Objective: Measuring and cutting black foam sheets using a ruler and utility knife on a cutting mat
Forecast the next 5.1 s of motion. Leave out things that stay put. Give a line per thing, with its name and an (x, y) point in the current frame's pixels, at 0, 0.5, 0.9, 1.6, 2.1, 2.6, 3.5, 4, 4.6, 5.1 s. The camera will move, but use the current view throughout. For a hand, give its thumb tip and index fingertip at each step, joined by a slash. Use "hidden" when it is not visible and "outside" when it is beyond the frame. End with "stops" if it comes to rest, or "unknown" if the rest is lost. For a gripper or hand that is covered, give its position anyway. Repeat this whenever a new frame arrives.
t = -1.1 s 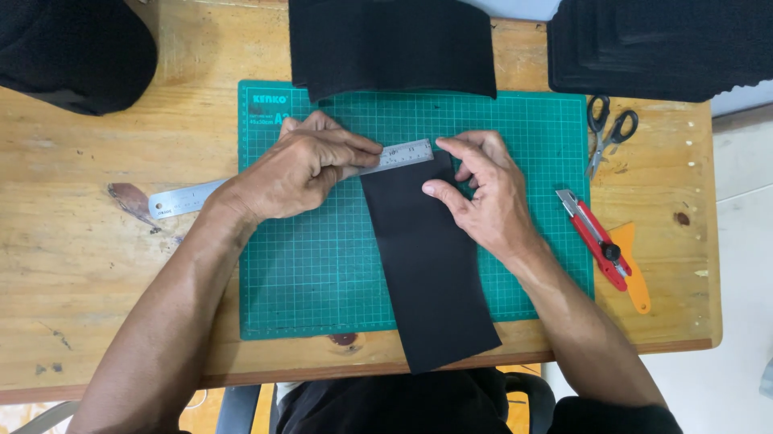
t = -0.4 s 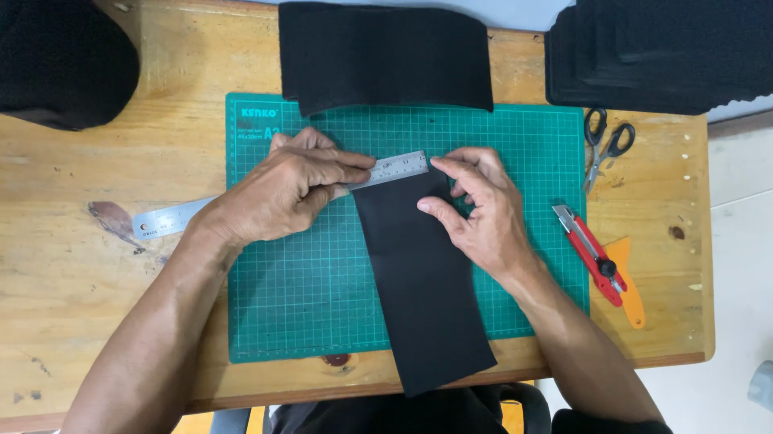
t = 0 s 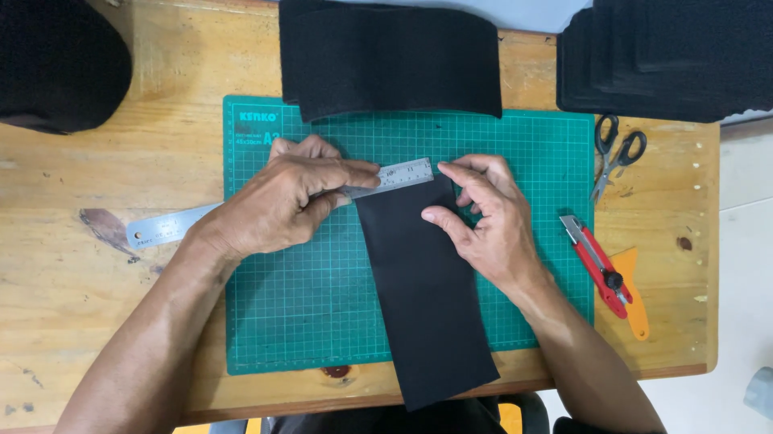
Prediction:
left hand: (349, 202)/(382, 181) (345, 202)/(379, 177) (340, 204)/(379, 179) (339, 202)/(379, 176) (341, 204)/(378, 178) (343, 205)/(378, 177) (343, 204)/(378, 178) (342, 204)/(376, 177) (337, 204)/(374, 196) (371, 202)/(402, 204)
right hand: (425, 213)/(439, 166) (425, 213)/(435, 164) (425, 213)/(437, 163) (425, 212)/(437, 162) (425, 213)/(436, 163) (425, 212)/(434, 165) (426, 212)/(433, 166) (424, 212)/(432, 166) (425, 214)/(417, 181) (442, 208)/(437, 174)

